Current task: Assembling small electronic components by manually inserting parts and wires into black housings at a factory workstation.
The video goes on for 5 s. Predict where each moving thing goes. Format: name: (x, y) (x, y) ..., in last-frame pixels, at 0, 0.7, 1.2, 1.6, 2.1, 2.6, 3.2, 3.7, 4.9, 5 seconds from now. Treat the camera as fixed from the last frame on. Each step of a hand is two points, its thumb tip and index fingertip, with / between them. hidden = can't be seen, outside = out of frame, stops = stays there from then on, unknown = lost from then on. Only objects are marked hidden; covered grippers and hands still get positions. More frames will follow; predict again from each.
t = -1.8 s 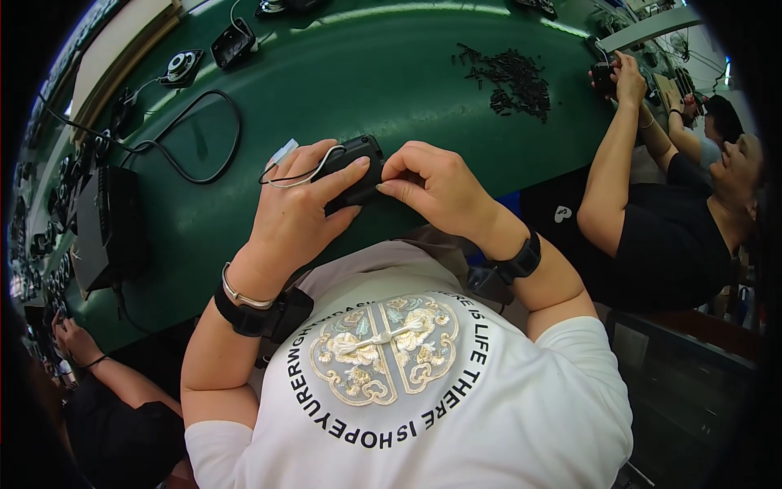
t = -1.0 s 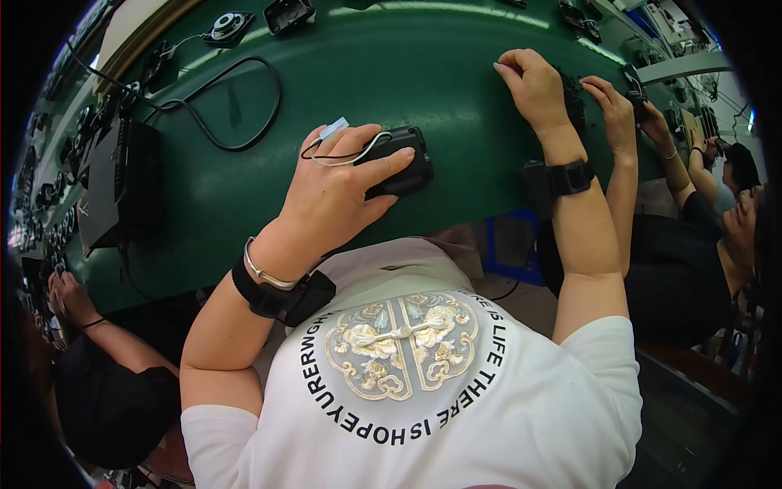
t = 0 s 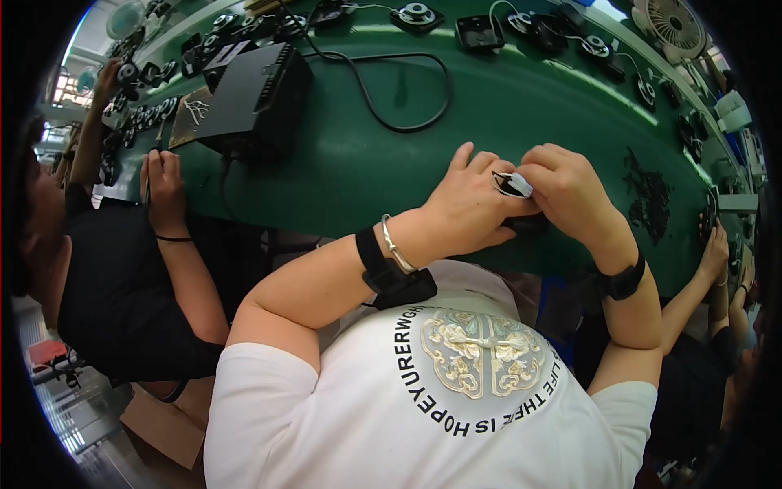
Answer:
black speaker housing with white connector wire: (525, 215) (540, 185) (521, 187) (518, 185) (523, 193) (523, 187) (534, 186) (531, 182) outside outside
small black screw: hidden (634, 190) (615, 210) (545, 216) (544, 224) (515, 211) hidden hidden hidden hidden
left hand: (503, 233)/(530, 212) (529, 209)/(562, 185) (507, 209)/(537, 186) (501, 203)/(535, 180) (504, 212)/(537, 191) (513, 210)/(537, 191) (517, 210)/(549, 185) (521, 213)/(553, 181) outside outside
right hand: (529, 183)/(523, 174) (638, 194)/(643, 189) (621, 208)/(621, 208) (547, 215)/(544, 211) (547, 225)/(541, 219) (517, 213)/(525, 207) (531, 214)/(531, 204) (584, 209)/(583, 193) (617, 56)/(616, 29) (614, 54)/(610, 29)

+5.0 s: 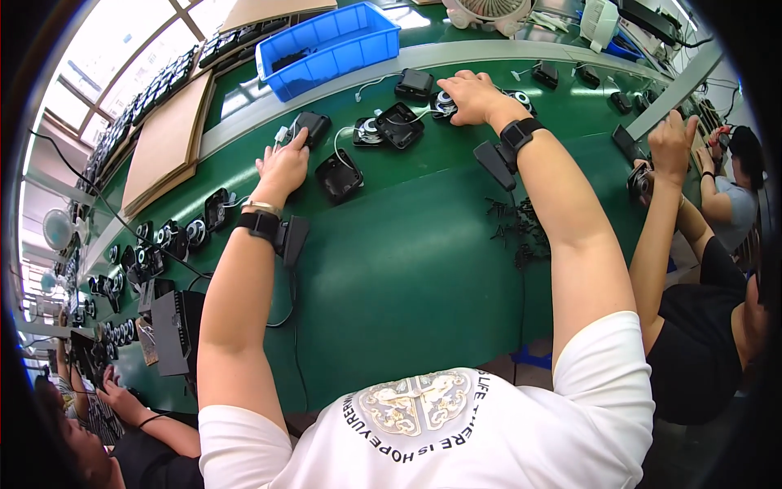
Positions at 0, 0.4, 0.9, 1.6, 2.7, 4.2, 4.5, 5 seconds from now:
black speaker housing with white connector wire: (400, 126) (404, 123) (368, 269) (401, 318) (416, 265) (430, 295) stops
round speaker on black plate: (446, 104) (444, 99) (436, 275) hidden (402, 362) hidden hidden hidden
left hand: (303, 149)/(301, 133) (388, 134)/(394, 124) (382, 304)/(387, 278) (378, 335)/(395, 315) (376, 318)/(364, 316) (415, 347)/(386, 303) (414, 349)/(383, 306) (413, 353)/(387, 313)
right hand: (454, 116)/(439, 86) (453, 111)/(447, 82) (433, 294)/(450, 252) (414, 362)/(407, 326) (389, 350)/(405, 313) (438, 337)/(399, 314) (435, 339)/(394, 318) (438, 342)/(396, 323)

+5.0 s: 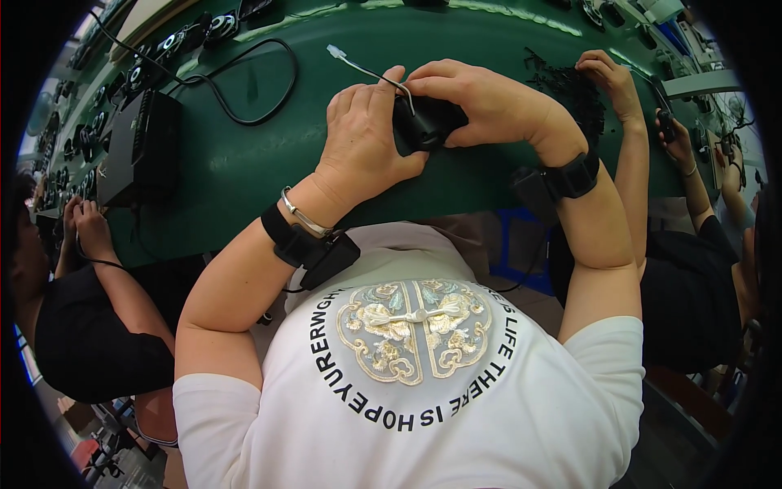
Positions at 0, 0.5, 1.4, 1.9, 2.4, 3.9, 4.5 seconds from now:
black speaker housing with white connector wire: (426, 121) (413, 135) (419, 155) (415, 140) (403, 147) hidden (392, 152)
small black screw: hidden hidden hidden hidden (508, 75) (447, 140) (423, 164)
left hand: (416, 149)/(400, 69) (401, 167)/(393, 115) (406, 187)/(432, 133) (403, 176)/(423, 119) (394, 182)/(413, 126) unknown
right hand: (453, 135)/(406, 90) (423, 164)/(413, 102) (468, 149)/(462, 106) (523, 69)/(532, 74) (511, 74)/(516, 70) (450, 145)/(445, 138) (431, 171)/(429, 165)

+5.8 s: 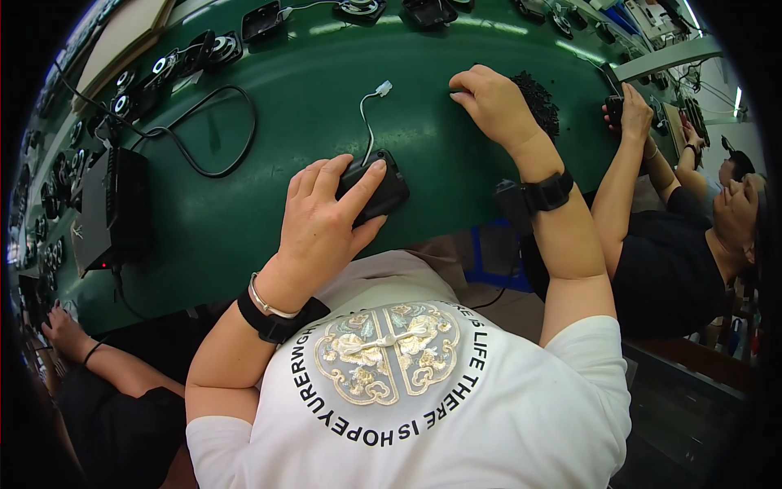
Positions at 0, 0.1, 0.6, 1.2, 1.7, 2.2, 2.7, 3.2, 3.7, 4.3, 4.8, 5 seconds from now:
black speaker housing with white connector wire: (374, 187) (372, 186) (361, 184) (366, 184) (366, 195) (363, 191) (370, 217) outside outside outside outside outside
black speaker housing with white connector wire: (263, 21) (263, 21) (263, 21) (263, 21) (263, 21) (263, 21) (263, 21) (263, 21) (263, 21) (263, 21) outside (233, 2)
round speaker on black plate: (359, 7) (359, 7) (359, 7) (359, 7) (359, 7) (359, 7) (359, 7) (359, 7) (359, 7) (359, 7) outside (390, 2)
left hand: (369, 218)/(383, 165) (367, 217)/(379, 165) (362, 216)/(373, 170) (366, 214)/(377, 164) (363, 224)/(369, 177) (364, 224)/(361, 180) (360, 250)/(365, 192) outside outside outside (311, 10)/outside (326, 49)/(320, 20)
right hand: (459, 92)/(460, 82) (457, 91)/(455, 83) (366, 218)/(362, 212) (482, 99)/(485, 90) (356, 164)/(349, 156) (343, 163)/(342, 158) (514, 106)/(503, 92) (529, 81)/(528, 77) outside outside outside (411, 40)/(424, 2)

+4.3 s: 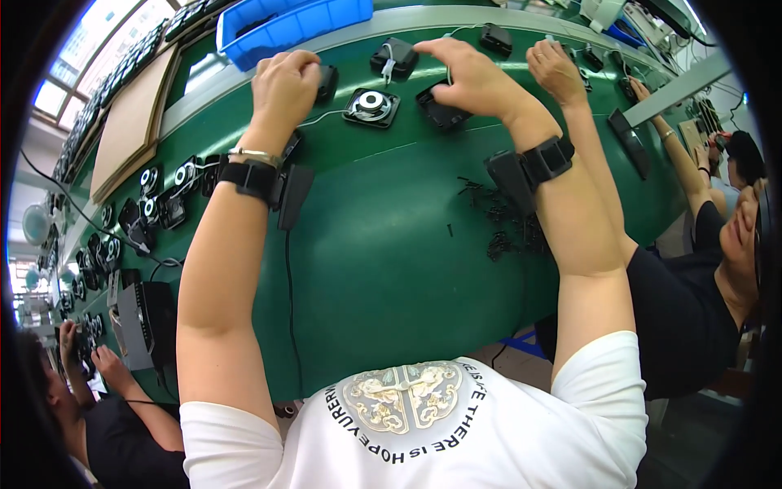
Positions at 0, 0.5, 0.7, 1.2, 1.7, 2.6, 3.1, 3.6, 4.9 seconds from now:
black speaker housing with white connector wire: (323, 83) (323, 111) stops
black speaker housing with white connector wire: (288, 145) (287, 148) (320, 199) (292, 363) (272, 351) (335, 335) (335, 323) (332, 334) (354, 322)
round speaker on black plate: (371, 108) (361, 114) (396, 176) (360, 338) (326, 316) (350, 324) (350, 324) (350, 324) hidden
left hand: (317, 73)/(314, 56) (291, 167)/(267, 138) (310, 237)/(297, 204) (283, 396)/(275, 376) (258, 374)/(259, 365) (301, 385)/(284, 338) (293, 345)/(283, 330) (243, 361)/(237, 333) (349, 352)/(303, 315)
right hand: (435, 86)/(422, 48) (364, 138)/(371, 93) (387, 212)/(395, 157) (342, 376)/(355, 336) (338, 342)/(297, 310) (326, 350)/(314, 311) (316, 358)/(312, 306) (348, 346)/(312, 312) (372, 343)/(323, 322)

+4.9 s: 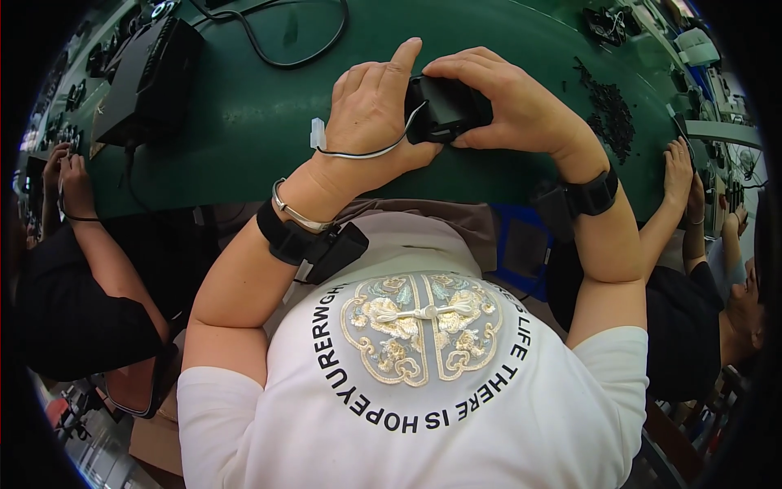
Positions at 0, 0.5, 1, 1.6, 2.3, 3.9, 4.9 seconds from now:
black speaker housing with white connector wire: (445, 108) (438, 110) (435, 147) (471, 115) (488, 113) (474, 111) (461, 115)
left hand: (425, 142)/(416, 41) (406, 148)/(394, 116) (421, 187)/(447, 141) (462, 143)/(494, 103) (466, 143)/(507, 100) (454, 143)/(493, 98) (442, 149)/(480, 105)
right hand: (466, 135)/(428, 70) (441, 164)/(431, 81) (444, 184)/(449, 93) (488, 84)/(489, 75) (568, 78)/(566, 78) (528, 155)/(557, 99) (570, 128)/(571, 127)

